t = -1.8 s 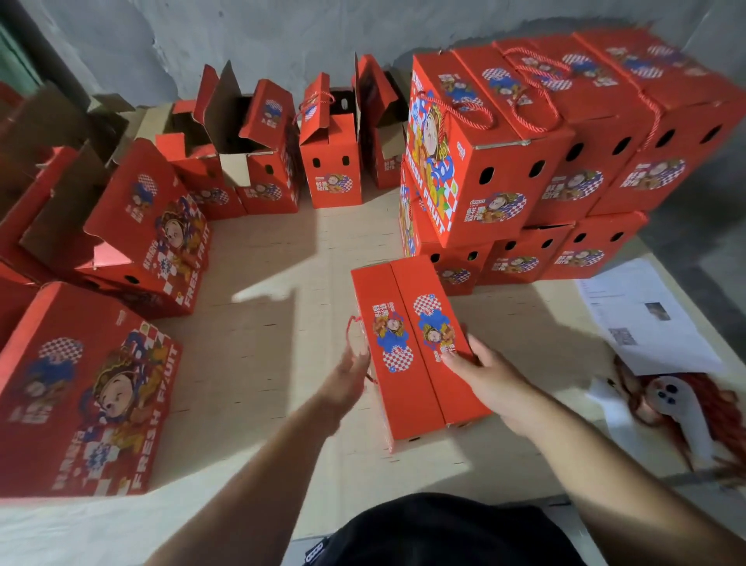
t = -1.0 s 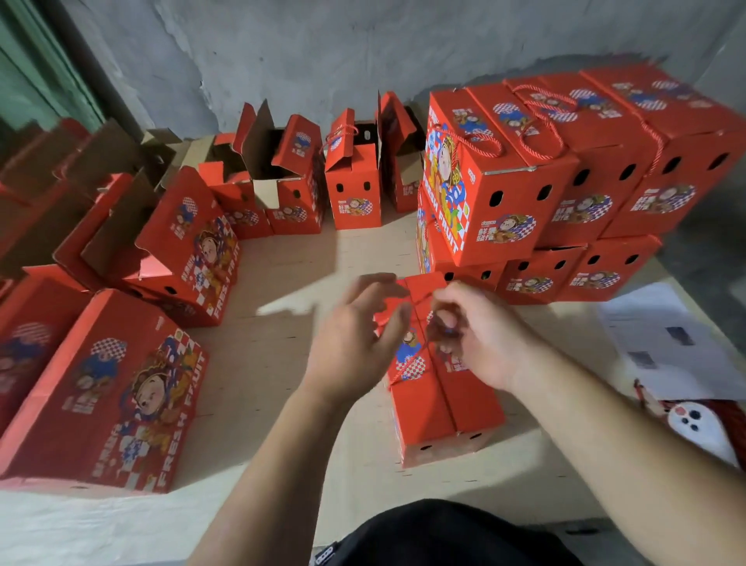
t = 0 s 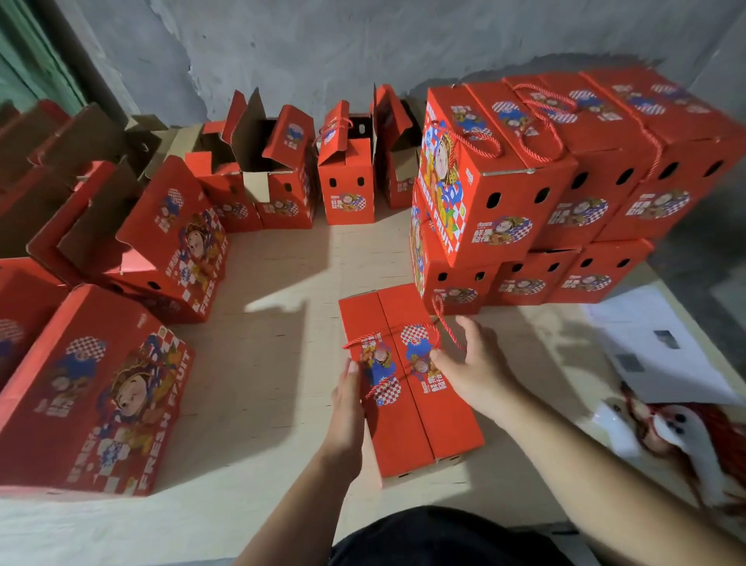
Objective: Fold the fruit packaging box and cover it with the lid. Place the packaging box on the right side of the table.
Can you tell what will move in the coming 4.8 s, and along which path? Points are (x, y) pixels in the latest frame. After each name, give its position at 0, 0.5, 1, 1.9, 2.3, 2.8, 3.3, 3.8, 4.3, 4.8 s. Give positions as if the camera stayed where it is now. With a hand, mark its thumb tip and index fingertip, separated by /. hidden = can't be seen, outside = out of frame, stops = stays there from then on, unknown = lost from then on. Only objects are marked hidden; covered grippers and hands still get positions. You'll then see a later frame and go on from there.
red fruit box with rope handles: (408, 379) (406, 347) (401, 323) (386, 262) (387, 252) (390, 245) (385, 248) stops
red fruit box with rope handles: (492, 173) (492, 173) (492, 173) (492, 173) (495, 169) (473, 179) (489, 176) (476, 176) stops
red fruit box with rope handles: (98, 394) (98, 394) (98, 394) (98, 394) (98, 394) (98, 394) (98, 394) (98, 394) (126, 365) (158, 370)
left hand: (355, 357)/(374, 355) (381, 328)/(401, 321) (376, 289)/(395, 287) (379, 281)/(365, 267) (367, 241)/(365, 239) (380, 245)/(368, 226) (453, 237)/(449, 219) (326, 364)/(329, 342) (62, 424)/(21, 397) (32, 427)/outside
right hand: (431, 351)/(445, 324) (429, 335)/(440, 296) (422, 314)/(448, 260) (396, 306)/(402, 270) (475, 227)/(539, 224) (470, 247)/(507, 229) (497, 251)/(535, 228) (337, 374)/(314, 339) (98, 446)/(64, 391) (31, 482)/(81, 391)

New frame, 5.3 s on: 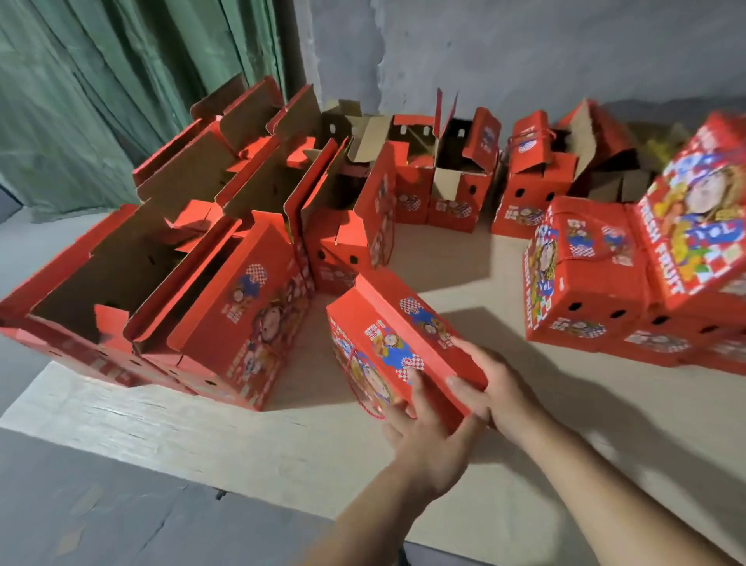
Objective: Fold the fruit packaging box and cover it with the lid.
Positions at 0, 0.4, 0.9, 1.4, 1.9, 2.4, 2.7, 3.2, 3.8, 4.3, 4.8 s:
red fruit box with rope handles: (399, 352) (573, 397) (559, 396) (613, 422) (606, 426) (598, 424) (605, 424) (593, 420) stops
left hand: (487, 415)/(413, 368) outside/(687, 415) (645, 387)/(595, 338) (711, 411)/(584, 341) (703, 441)/(687, 412) outside/(673, 400) outside/(683, 409) (741, 427)/(665, 348) (723, 419)/(644, 358) (735, 420)/(646, 347) (717, 394)/(641, 353)
right hand: (449, 381)/(450, 341) (703, 403)/(666, 360) (702, 378)/(705, 343) outside outside outside outside outside (744, 421)/(740, 367) outside outside

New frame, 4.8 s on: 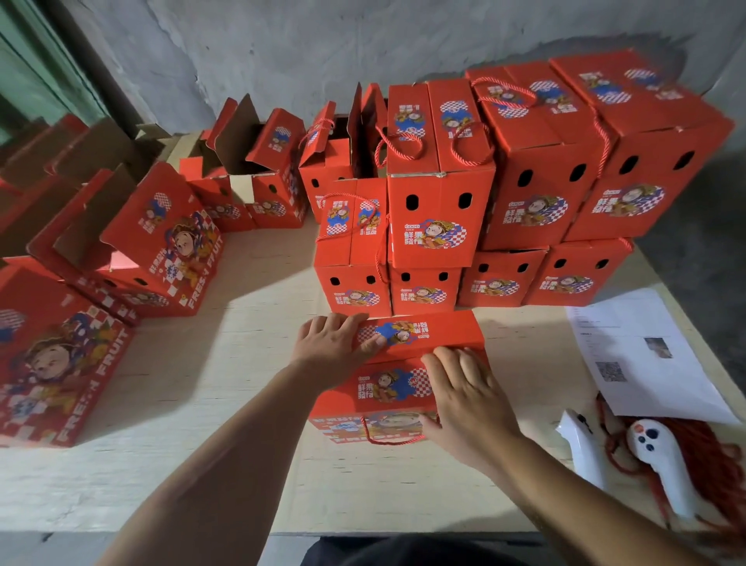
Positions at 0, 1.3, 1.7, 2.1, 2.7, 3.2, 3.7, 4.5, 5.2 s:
red fruit box with rope handles: (399, 376) (403, 372) (397, 373) (399, 390) (421, 412) (422, 414) (424, 412) (427, 412) (431, 424)
left hand: (382, 335)/(364, 312) (385, 326)/(361, 324) (391, 367)/(370, 320) (359, 329)/(334, 365) (379, 388)/(361, 369) (424, 384)/(405, 336) (409, 382)/(401, 341) (344, 378)/(314, 354) (361, 399)/(322, 373)
right hand: (426, 421)/(432, 364) (416, 430)/(423, 367) (417, 363)/(426, 319) (412, 380)/(422, 336) (406, 370)/(437, 314) (419, 364)/(432, 319) (421, 359)/(443, 320) (394, 387)/(384, 321) (377, 384)/(381, 340)

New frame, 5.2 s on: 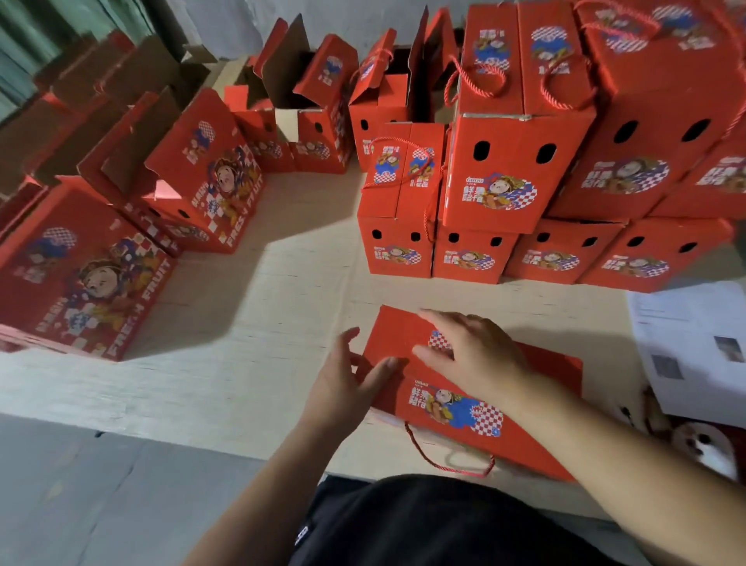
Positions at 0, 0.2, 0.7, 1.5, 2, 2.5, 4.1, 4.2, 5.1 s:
red fruit box with rope handles: (466, 394) (470, 396) (459, 386) (461, 384) (437, 378) (426, 359) hidden (418, 356) (437, 140)
left hand: (397, 359)/(357, 327) (415, 359)/(390, 303) (430, 357)/(413, 304) (436, 363)/(397, 314) (427, 321)/(405, 319) (379, 325)/(384, 359) unknown
right hand: (415, 347)/(422, 301) (415, 401)/(421, 309) (480, 374)/(489, 321) (478, 369)/(506, 335) (453, 361)/(455, 357) (398, 357)/(385, 340) unknown

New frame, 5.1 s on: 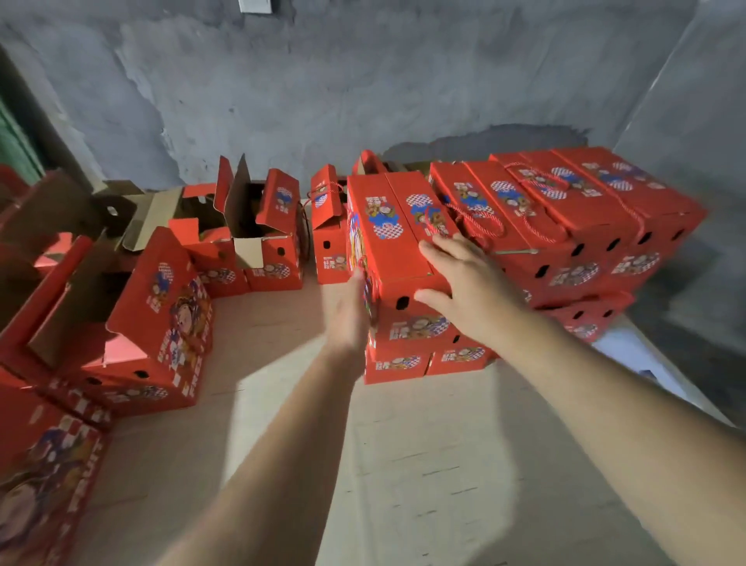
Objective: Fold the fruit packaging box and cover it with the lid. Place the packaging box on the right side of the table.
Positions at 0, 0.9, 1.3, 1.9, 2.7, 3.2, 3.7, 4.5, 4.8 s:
red fruit box with rope handles: (134, 327) (134, 327) (134, 327) (150, 325) (317, 406) (482, 433) (469, 435) (471, 446) (469, 444)
right hand: (415, 295)/(421, 244) (292, 423)/(280, 400) (16, 522)/(43, 501) (169, 408)/(117, 342) (400, 450)/(375, 427) (565, 425)/(557, 418) (543, 433)/(540, 389) (566, 418)/(564, 392) (542, 425)/(567, 383)

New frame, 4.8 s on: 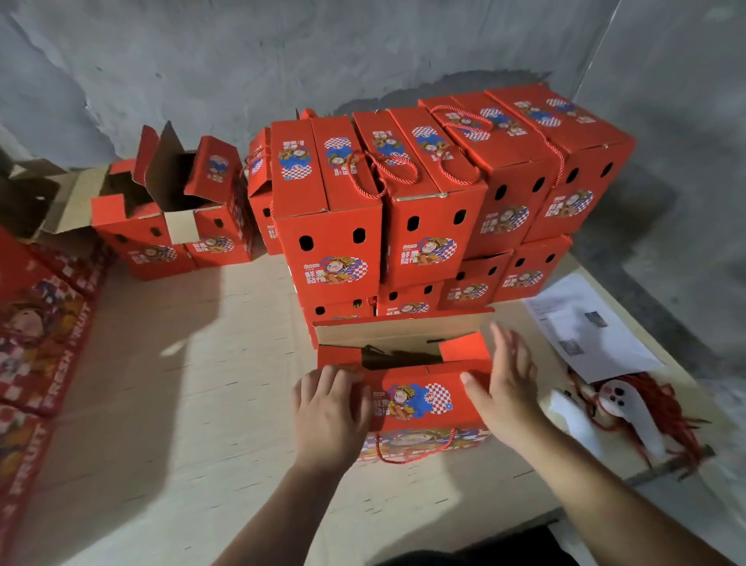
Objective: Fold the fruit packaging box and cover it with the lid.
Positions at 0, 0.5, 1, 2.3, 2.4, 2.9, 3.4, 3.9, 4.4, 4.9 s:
red fruit box with rope handles: (403, 394) (408, 397) (405, 397) (409, 397) (410, 396) (409, 398) (410, 396) (410, 394) (407, 393) (424, 414)
left hand: (362, 390)/(355, 388) (335, 374)/(317, 380) (381, 376)/(360, 332) (389, 378)/(358, 339) (391, 379)/(358, 339) (391, 375)/(374, 339) (397, 373)/(373, 345) (401, 375)/(373, 335) (402, 384)/(377, 330) (414, 366)/(393, 397)
right hand: (465, 370)/(491, 327) (439, 375)/(446, 336) (434, 371)/(434, 323) (455, 369)/(458, 320) (452, 367)/(455, 317) (438, 414)/(457, 371) (437, 432)/(446, 360) (440, 385)/(448, 373) (425, 380)/(446, 332) (441, 387)/(466, 348)

